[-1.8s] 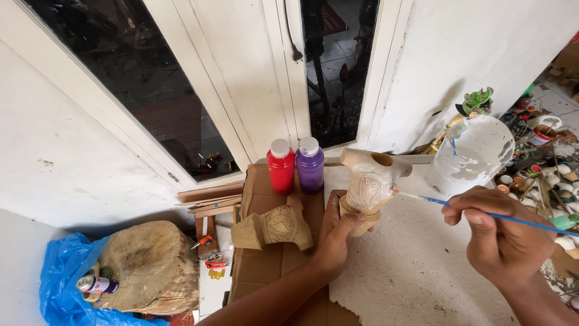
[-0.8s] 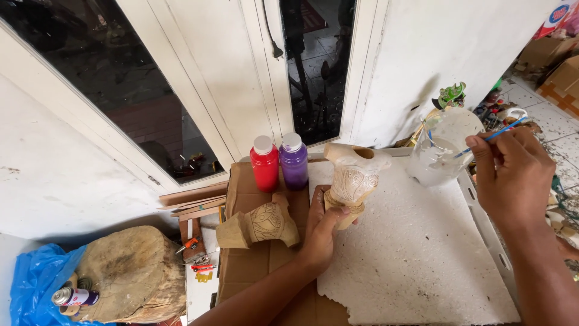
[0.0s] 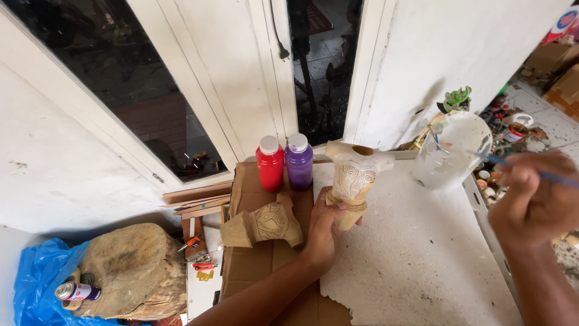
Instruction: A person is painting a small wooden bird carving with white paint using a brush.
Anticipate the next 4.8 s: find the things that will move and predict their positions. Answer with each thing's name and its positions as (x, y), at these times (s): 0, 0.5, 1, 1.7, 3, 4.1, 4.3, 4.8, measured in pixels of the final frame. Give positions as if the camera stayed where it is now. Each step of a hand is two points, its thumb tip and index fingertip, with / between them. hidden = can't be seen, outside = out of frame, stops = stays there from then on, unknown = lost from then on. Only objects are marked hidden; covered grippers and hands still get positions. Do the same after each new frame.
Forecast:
thin blue paintbrush: (529, 172) (436, 226) (432, 225) (448, 214) (452, 207) (426, 216) (436, 206) (417, 215)
right hand: (532, 168)/(517, 163) (419, 226)/(414, 213) (415, 223)/(412, 211) (433, 209)/(426, 200) (436, 203)/(430, 196) (405, 218)/(403, 210) (421, 202)/(418, 195) (401, 215)/(397, 206)

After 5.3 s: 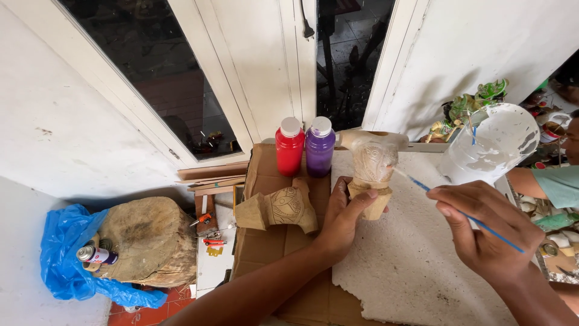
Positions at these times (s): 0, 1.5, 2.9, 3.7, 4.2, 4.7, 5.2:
wooden carving partly painted white: (372, 170) (376, 172) (381, 175) (382, 177) stops
thin blue paintbrush: (459, 210) (458, 213) (497, 212) (501, 215) (507, 210) (509, 211) (505, 216)
left hand: (374, 193)/(370, 180) (379, 196)/(371, 183) (382, 201)/(370, 186) (382, 204)/(371, 188) (384, 205)/(373, 188) stops
right hand: (444, 206)/(435, 198) (442, 211)/(432, 200) (481, 203)/(462, 191) (486, 209)/(475, 202) (495, 204)/(480, 195) (497, 210)/(479, 193) (491, 203)/(476, 197)

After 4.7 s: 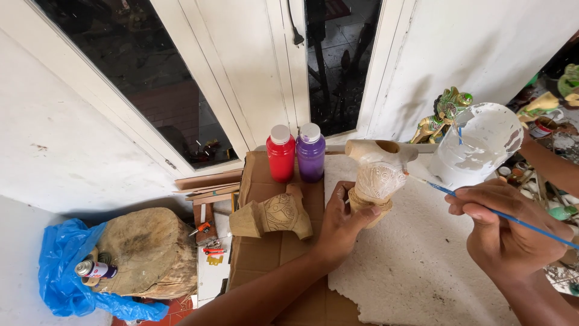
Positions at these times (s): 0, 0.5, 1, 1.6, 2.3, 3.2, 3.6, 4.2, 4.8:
thin blue paintbrush: (493, 209) (490, 214) (493, 210) (492, 215) (492, 215) (491, 213) (496, 210) (493, 213) (478, 205)
left hand: (377, 208)/(367, 191) (376, 209)/(366, 192) (377, 209)/(367, 192) (377, 210)/(367, 193) (377, 211)/(368, 193) (376, 209)/(365, 192) (376, 210)/(366, 193) (376, 209)/(367, 191) (360, 205)/(373, 194)
right hand: (480, 209)/(464, 192) (475, 202)/(461, 196) (477, 206)/(467, 194) (477, 207)/(462, 200) (476, 205)/(462, 199) (475, 206)/(463, 199) (480, 203)/(468, 192) (474, 208)/(463, 199) (463, 199)/(451, 188)

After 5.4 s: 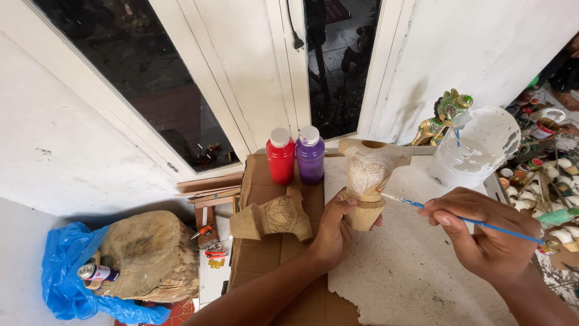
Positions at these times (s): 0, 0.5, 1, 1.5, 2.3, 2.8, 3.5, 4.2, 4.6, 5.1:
thin blue paintbrush: (461, 218) (551, 141) (530, 139) (555, 159) (453, 204) (452, 203) (432, 216) (431, 223) (452, 198) (467, 205)
left hand: (355, 201)/(376, 203) (365, 208)/(370, 194) (365, 207)/(377, 201) (374, 211)/(371, 199) (368, 208)/(370, 203) (370, 208)/(371, 202) (374, 204)/(372, 195) (376, 206)/(371, 196) (377, 209)/(371, 195) (377, 211)/(370, 200)
right hand: (440, 216)/(433, 202) (572, 138)/(551, 142) (512, 138)/(527, 161) (569, 166)/(551, 154) (438, 198)/(431, 192) (435, 196)/(431, 192) (412, 218)/(410, 207) (413, 220)/(409, 210) (439, 190)/(432, 183) (455, 195)/(441, 192)

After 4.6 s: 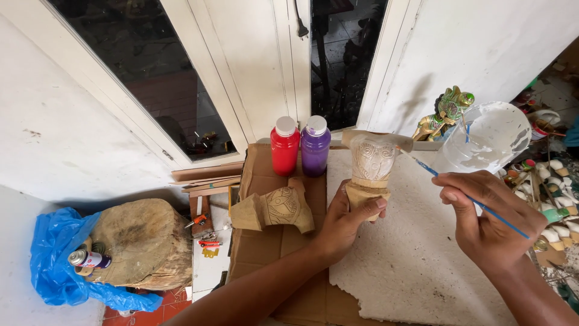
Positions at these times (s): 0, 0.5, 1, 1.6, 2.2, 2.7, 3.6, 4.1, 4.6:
thin blue paintbrush: (463, 194) (479, 201) (487, 202) (496, 190) (497, 192) (497, 190) (492, 198) (480, 200) (467, 210)
left hand: (383, 203)/(376, 189) (382, 205)/(375, 194) (385, 206)/(375, 195) (384, 207)/(373, 195) (385, 209)/(374, 191) (386, 209)/(374, 189) (391, 215)/(379, 194) (390, 211)/(384, 204) (390, 211)/(384, 205)
right hand: (450, 185)/(443, 178) (467, 191)/(452, 188) (474, 194)/(459, 188) (483, 177)/(469, 176) (487, 182)/(471, 178) (489, 184)/(475, 183) (477, 188)/(464, 182) (463, 193)/(450, 189) (453, 209)/(440, 200)

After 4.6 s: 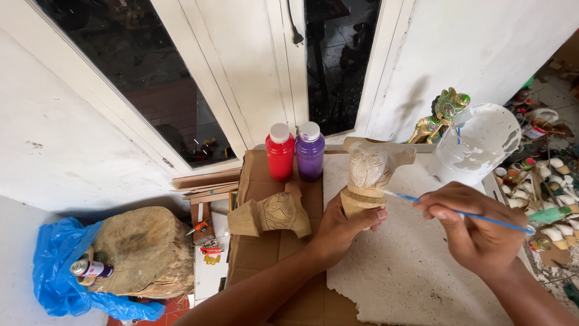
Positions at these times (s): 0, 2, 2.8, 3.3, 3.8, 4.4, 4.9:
thin blue paintbrush: (457, 211) (548, 139) (526, 137) (525, 138) (546, 141) (452, 213) (461, 197)
right hand: (443, 211)/(431, 202) outside/(569, 147) (509, 134)/(512, 144) (505, 134)/(510, 139) (538, 132)/(529, 133) (438, 209)/(432, 197) (450, 191)/(438, 181)

